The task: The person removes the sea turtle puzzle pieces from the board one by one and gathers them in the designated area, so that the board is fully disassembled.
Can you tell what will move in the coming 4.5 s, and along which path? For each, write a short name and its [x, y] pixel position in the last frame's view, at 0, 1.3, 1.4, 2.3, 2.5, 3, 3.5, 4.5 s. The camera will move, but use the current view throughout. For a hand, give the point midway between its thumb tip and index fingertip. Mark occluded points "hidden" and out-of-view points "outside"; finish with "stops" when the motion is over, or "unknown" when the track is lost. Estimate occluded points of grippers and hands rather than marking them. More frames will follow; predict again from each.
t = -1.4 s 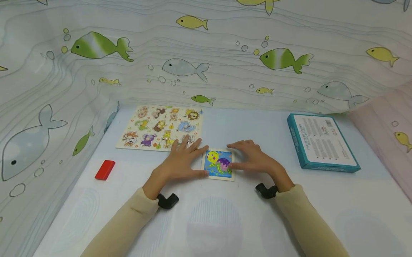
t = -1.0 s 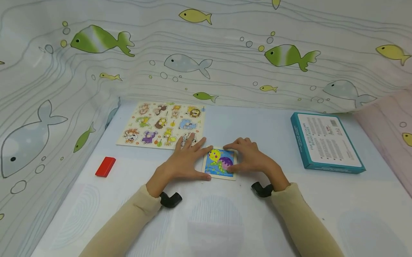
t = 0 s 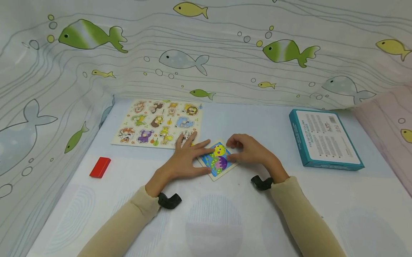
blue and yellow turtle-head corner jigsaw piece: [220, 149] [216, 149] [217, 149] [220, 148] [220, 148] [225, 133] [233, 134] [228, 122]
right hand: [224, 154] [217, 151] [217, 151] [217, 149] [216, 146] [222, 139] [231, 132] [225, 122]

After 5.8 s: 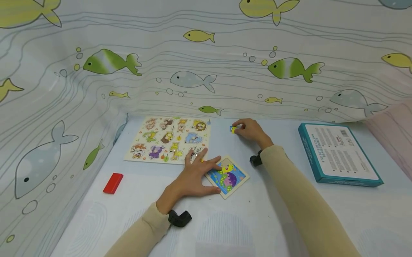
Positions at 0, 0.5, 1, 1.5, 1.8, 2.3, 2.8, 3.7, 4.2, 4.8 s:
blue and yellow edge jigsaw piece: [231, 168] [231, 168] [231, 168] [229, 166] [229, 167] [229, 167] [229, 167] [229, 165] [231, 159] [237, 151]
right hand: [230, 129] [232, 131] [228, 162] [226, 166] [226, 166] [226, 166] [227, 166] [224, 164] [228, 160] [235, 151]

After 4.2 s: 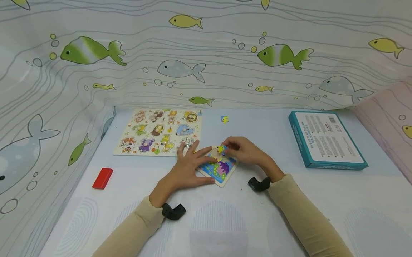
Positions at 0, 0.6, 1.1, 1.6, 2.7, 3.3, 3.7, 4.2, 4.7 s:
blue and yellow edge jigsaw piece: [221, 149] [228, 141] [235, 135] [243, 129] [237, 122] stops
right hand: [220, 151] [226, 142] [234, 135] [242, 129] [236, 121] stops

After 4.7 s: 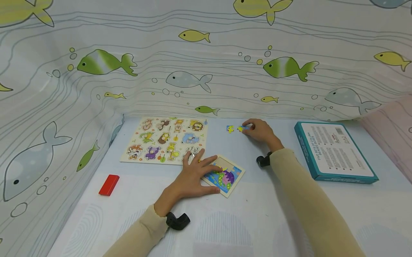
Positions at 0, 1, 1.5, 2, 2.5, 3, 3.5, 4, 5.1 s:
right hand: [240, 129] [234, 157] [228, 172] [226, 174] [231, 170] [231, 169] [233, 170] stops

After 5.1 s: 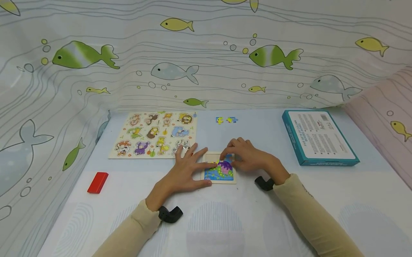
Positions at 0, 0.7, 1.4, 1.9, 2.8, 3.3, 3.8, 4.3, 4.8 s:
blue and purple corner jigsaw piece: [228, 158] [228, 158] [229, 157] [231, 148] [241, 134] [245, 127] [245, 122] stops
right hand: [223, 163] [224, 163] [224, 158] [225, 148] [239, 132] [244, 125] [244, 119] [241, 122] [241, 120]

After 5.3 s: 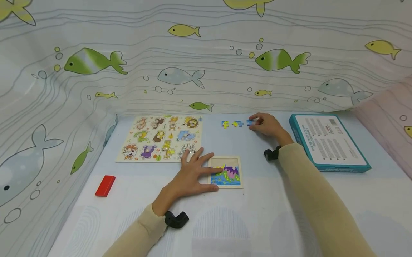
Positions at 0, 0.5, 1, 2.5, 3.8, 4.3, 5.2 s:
blue, yellow and green edge jigsaw piece: [218, 171] [218, 171] [218, 171] [219, 170] [219, 169] [224, 155] [227, 137]
left hand: [217, 180] [216, 179] [215, 173] stops
right hand: [247, 123] [246, 127] [228, 151] [217, 170] [216, 171] [224, 156] [227, 138]

